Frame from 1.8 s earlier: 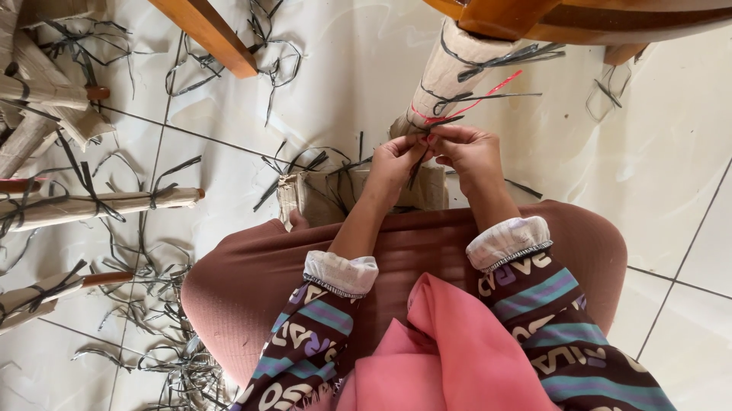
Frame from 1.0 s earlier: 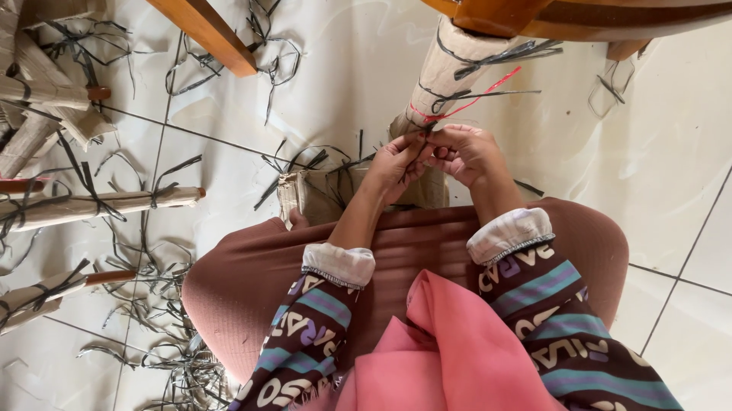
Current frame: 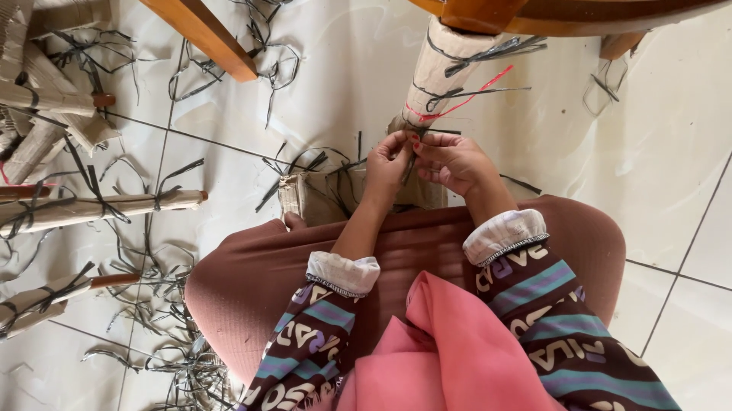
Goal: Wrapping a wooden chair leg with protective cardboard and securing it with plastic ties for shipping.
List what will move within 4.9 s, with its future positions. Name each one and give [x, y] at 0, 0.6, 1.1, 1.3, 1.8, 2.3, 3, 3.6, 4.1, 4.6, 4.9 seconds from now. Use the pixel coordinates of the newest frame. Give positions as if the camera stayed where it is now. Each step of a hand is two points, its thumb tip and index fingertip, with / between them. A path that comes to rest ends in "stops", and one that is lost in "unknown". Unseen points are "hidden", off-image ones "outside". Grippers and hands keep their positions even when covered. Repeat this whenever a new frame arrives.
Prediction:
black plastic tie strip: [419, 132] [418, 128] [431, 126] stops
black plastic tie strip: [519, 183] [519, 183] [519, 183] [519, 183] [502, 169] [485, 157] [454, 118] [397, 133] [423, 154] stops
left hand: [411, 138]/[417, 135] [402, 128]/[410, 126] [414, 179]/[413, 160] [425, 267]/[435, 258] [432, 250]/[434, 238] [438, 196]/[436, 170] [374, 138]/[389, 92] [394, 147]/[393, 142] [414, 159]/[426, 159] stops
right hand: [416, 149]/[423, 142] [443, 136]/[452, 120] [469, 144]/[474, 133] [473, 158]/[478, 148] [450, 171]/[458, 167] [469, 136]/[469, 137] [441, 114]/[435, 113] [437, 118]/[432, 117] [431, 164]/[424, 163] [431, 148]/[430, 137] [435, 151]/[436, 149]

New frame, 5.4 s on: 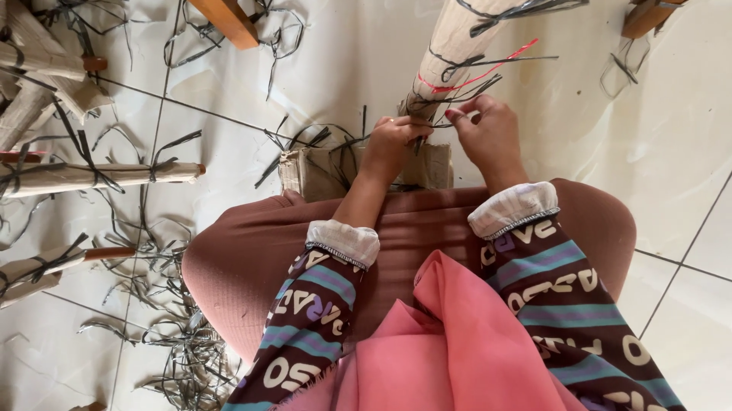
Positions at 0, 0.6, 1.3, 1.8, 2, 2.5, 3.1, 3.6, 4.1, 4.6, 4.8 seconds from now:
black plastic tie strip: [432, 126] [426, 128] [424, 125] [420, 126] [419, 121] [426, 122] [418, 123] [417, 123] [419, 115] [426, 114] [428, 115]
left hand: [419, 130]/[431, 133] [418, 131]/[428, 135] [419, 133]/[427, 132] [417, 133]/[425, 135] [418, 135]/[424, 138] [417, 137]/[425, 138] [399, 113]/[411, 132] [396, 111]/[403, 132] [401, 115]/[404, 132] [427, 118]/[425, 118] [428, 125]/[425, 116]
right hand: [452, 110]/[457, 111] [440, 130]/[431, 126] [429, 129]/[435, 126] [420, 132]/[424, 130] [415, 126]/[422, 132] [433, 126]/[427, 136] [425, 137]/[418, 140] [441, 129]/[436, 128] [465, 117]/[454, 122] [447, 123]/[449, 122] [441, 130]/[440, 138]

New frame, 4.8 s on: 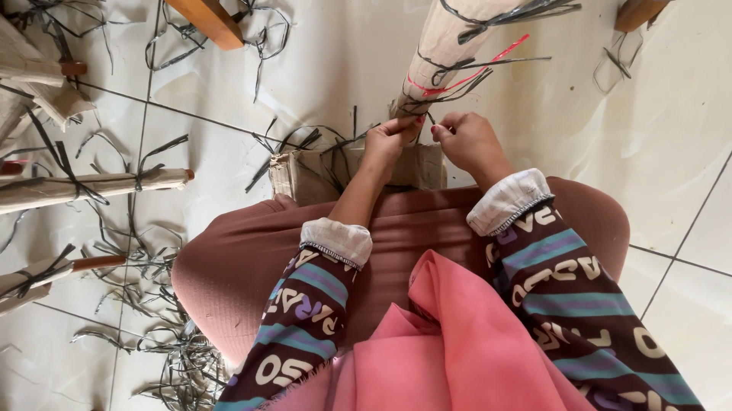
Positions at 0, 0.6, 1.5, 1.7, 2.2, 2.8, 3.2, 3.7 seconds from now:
left hand: [423, 122]/[420, 113] [429, 122]/[424, 117] [423, 118]/[422, 128] [422, 121]/[420, 132] [421, 124]/[419, 131] [423, 124]/[413, 123] [422, 127]/[425, 120] [417, 125]/[417, 121]
right hand: [437, 128]/[436, 136] [431, 145]/[436, 146] [429, 122]/[430, 113] [434, 125]/[424, 117] [430, 116]/[432, 107] [432, 121]/[436, 106] [432, 121]/[431, 102] [436, 122]/[437, 110]

